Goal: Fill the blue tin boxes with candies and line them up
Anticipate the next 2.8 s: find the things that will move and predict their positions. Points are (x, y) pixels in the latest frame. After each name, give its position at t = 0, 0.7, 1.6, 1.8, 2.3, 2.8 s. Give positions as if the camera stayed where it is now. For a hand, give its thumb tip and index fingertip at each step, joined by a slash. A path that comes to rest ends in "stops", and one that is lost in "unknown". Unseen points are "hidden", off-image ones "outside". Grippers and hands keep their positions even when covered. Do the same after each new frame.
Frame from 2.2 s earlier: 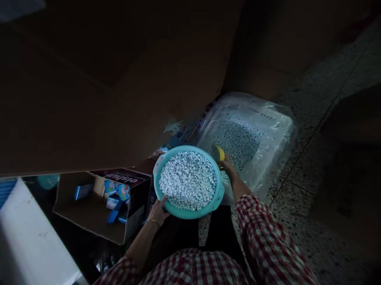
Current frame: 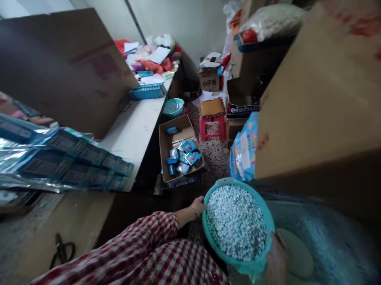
teal basin full of candies: (238, 225) (178, 157) (149, 135) (138, 127) hidden hidden
yellow bowl: (294, 253) hidden hidden hidden (285, 236) (289, 244)
left hand: (209, 208)/(207, 203) (138, 157)/(138, 154) (140, 134)/(135, 137) (136, 125)/(138, 126) (201, 188)/(203, 189) (218, 216)/(214, 215)
right hand: (272, 231)/(274, 223) (173, 132)/(174, 128) (151, 131)/(154, 127) unknown

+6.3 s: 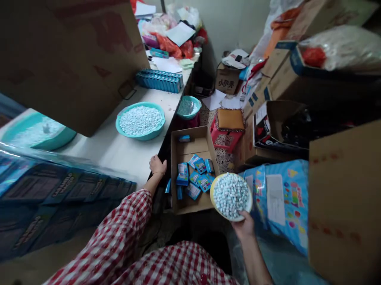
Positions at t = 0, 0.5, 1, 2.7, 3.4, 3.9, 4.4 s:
yellow bowl: (231, 196) (201, 110) (190, 101) hidden outside (268, 278) outside
left hand: (165, 161)/(156, 155) (159, 153)/(148, 147) (160, 155)/(148, 149) (217, 197)/(214, 185) (227, 265)/(226, 254) (225, 277)/(221, 264) (222, 277)/(219, 262)
right hand: (239, 211)/(238, 197) (207, 115)/(206, 111) (188, 101)/(196, 98) unknown

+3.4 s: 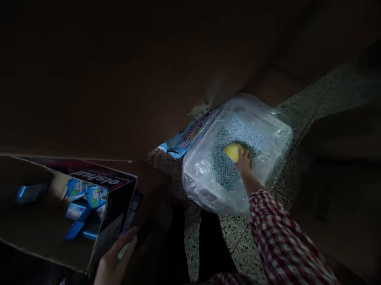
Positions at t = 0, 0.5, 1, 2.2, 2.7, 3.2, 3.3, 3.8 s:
yellow bowl: (235, 152) (218, 164) (230, 164) (88, 196) outside outside outside outside
left hand: (135, 242)/(138, 229) (149, 247)/(151, 234) (146, 252)/(149, 236) outside outside (4, 263)/outside (5, 263)/outside (7, 263)/outside
right hand: (237, 162)/(241, 148) (221, 171)/(221, 166) (237, 175)/(235, 167) (96, 204)/(99, 186) outside outside outside outside

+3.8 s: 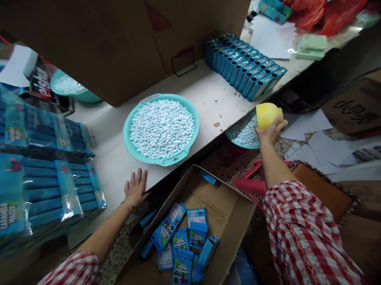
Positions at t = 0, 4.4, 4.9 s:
yellow bowl: (269, 116) outside outside
left hand: (149, 190)/(145, 172) outside (230, 225)/(225, 216)

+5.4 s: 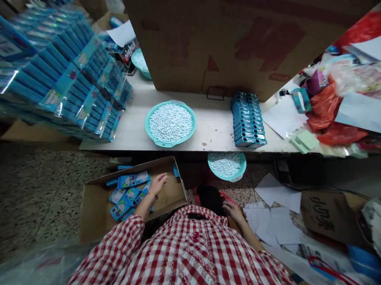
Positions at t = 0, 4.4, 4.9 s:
red stool with brown cushion: (228, 201) (209, 204) (209, 204)
left hand: (168, 175)/(167, 174) (263, 180)/(254, 182) (250, 177)/(245, 179)

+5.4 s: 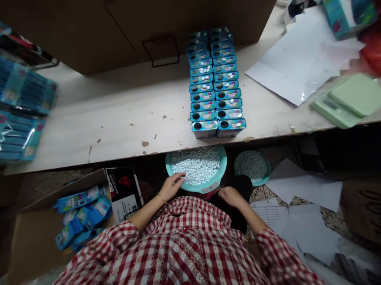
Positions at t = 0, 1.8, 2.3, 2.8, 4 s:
teal basin full of candies: (196, 165) (190, 170) stops
left hand: (185, 179)/(187, 175) (108, 206)/(100, 201) (92, 212)/(91, 211) (98, 218)/(94, 213) (157, 240)/(171, 202)

